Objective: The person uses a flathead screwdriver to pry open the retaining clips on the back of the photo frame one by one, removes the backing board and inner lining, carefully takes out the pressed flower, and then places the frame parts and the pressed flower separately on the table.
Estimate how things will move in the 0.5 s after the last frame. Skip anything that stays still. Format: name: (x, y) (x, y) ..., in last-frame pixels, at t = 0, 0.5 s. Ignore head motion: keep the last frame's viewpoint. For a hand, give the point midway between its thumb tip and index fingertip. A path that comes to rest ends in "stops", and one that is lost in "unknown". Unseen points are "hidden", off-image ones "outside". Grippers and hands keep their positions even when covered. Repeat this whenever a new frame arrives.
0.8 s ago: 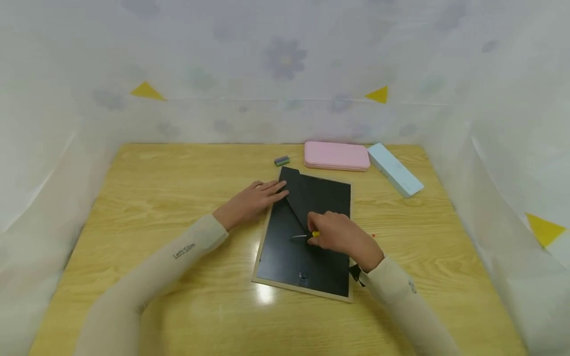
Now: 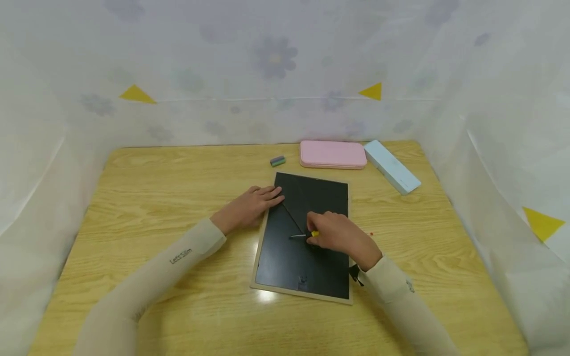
left hand: (276, 205) (267, 221)

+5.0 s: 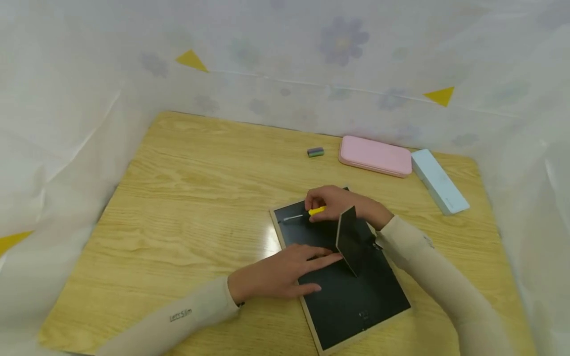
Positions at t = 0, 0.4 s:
yellow-handled flathead screwdriver: (309, 213) (329, 210)
left hand: (333, 273) (350, 289)
right hand: (311, 217) (331, 214)

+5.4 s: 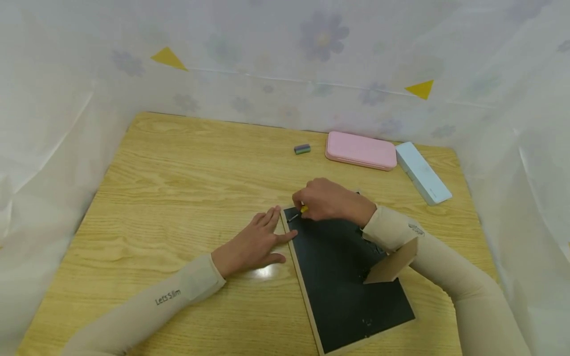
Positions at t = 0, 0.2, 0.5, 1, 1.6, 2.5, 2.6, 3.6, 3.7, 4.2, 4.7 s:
yellow-handled flathead screwdriver: (302, 212) (299, 211) (299, 211) (300, 210) (303, 211) (298, 212) (298, 212) (291, 216) (291, 216) (310, 204) (314, 191)
right hand: (303, 215) (300, 217) (300, 217) (301, 214) (305, 215) (300, 218) (300, 218) (291, 219) (293, 219) (310, 210) (316, 196)

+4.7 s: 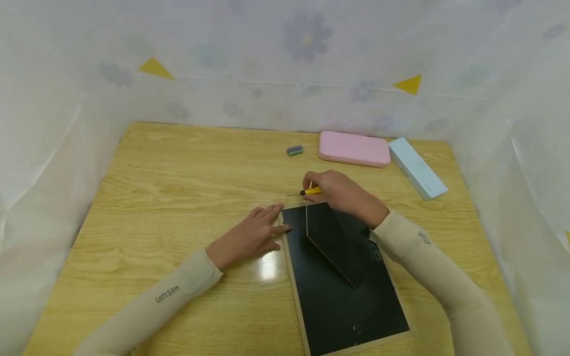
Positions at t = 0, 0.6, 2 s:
wooden photo frame: (341, 273) (340, 272) (325, 267)
black backing board with stand: (341, 272) (340, 271) (325, 266)
left hand: (287, 239) (283, 240) (266, 235)

